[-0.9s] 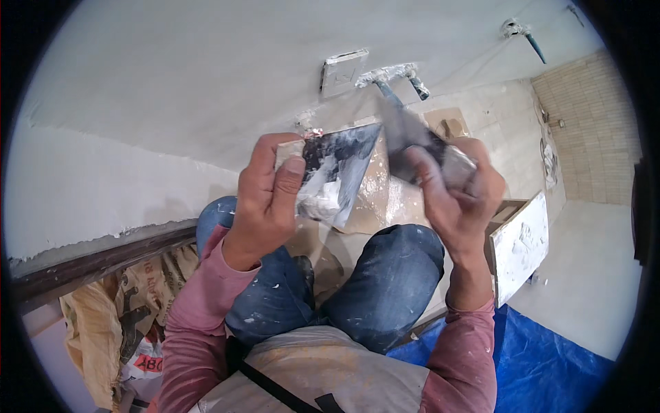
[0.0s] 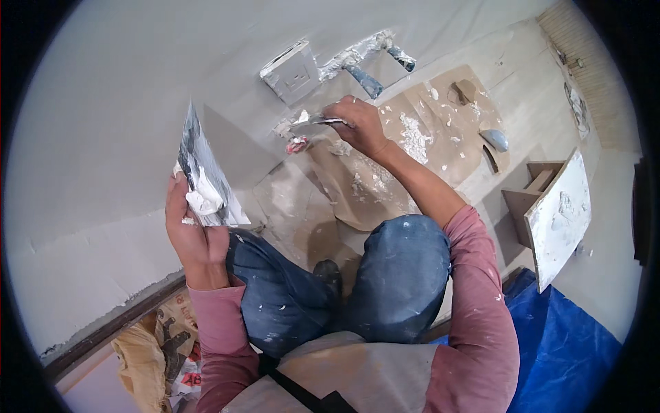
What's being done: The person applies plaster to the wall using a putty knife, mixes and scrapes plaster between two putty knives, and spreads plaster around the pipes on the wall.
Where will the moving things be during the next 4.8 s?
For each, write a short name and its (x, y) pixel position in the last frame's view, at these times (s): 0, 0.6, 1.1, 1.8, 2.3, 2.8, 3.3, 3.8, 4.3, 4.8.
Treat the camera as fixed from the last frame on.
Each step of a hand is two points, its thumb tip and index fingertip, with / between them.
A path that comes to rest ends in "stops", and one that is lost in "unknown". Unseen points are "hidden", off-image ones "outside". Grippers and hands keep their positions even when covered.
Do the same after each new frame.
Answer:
metal putty knife: (206, 181) (216, 185) (271, 182) (250, 170) (254, 182) (211, 177) (217, 182) stops
metal putty knife: (320, 122) (328, 119) (360, 145) (385, 156) (344, 176) (359, 143) (327, 114) (333, 99) (323, 118) (330, 96)
left hand: (177, 173)/(187, 157) (186, 175)/(197, 154) (236, 169)/(248, 155) (214, 171)/(220, 156) (220, 186)/(224, 168) (176, 180)/(180, 162) (181, 178)/(191, 156) stops
right hand: (334, 121)/(329, 114) (349, 119)/(346, 112) (364, 126)/(359, 118) (382, 171)/(382, 147) (370, 204)/(331, 200) (378, 156)/(358, 152) (333, 117)/(332, 110) (331, 98)/(339, 92) (336, 117)/(337, 111) (330, 96)/(337, 89)

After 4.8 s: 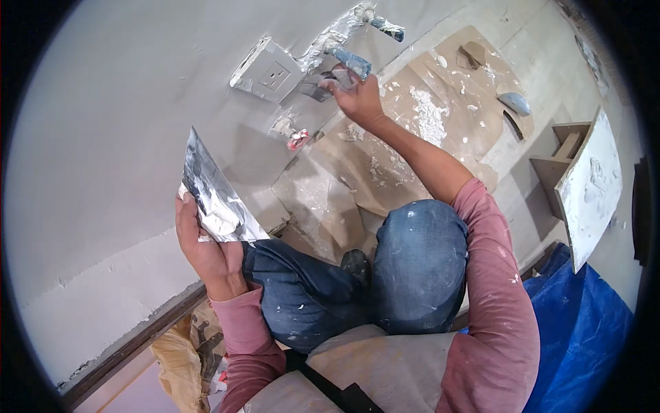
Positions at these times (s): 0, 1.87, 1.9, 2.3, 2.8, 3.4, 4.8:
metal putty knife: (325, 84) (365, 58) (366, 58) (315, 105) (335, 100) (362, 59) (309, 112)
right hand: (324, 84)/(331, 75) (363, 55)/(372, 51) (368, 57)/(376, 54) (326, 106)/(328, 97) (341, 96)/(347, 93) (360, 57)/(368, 49) (321, 111)/(326, 105)

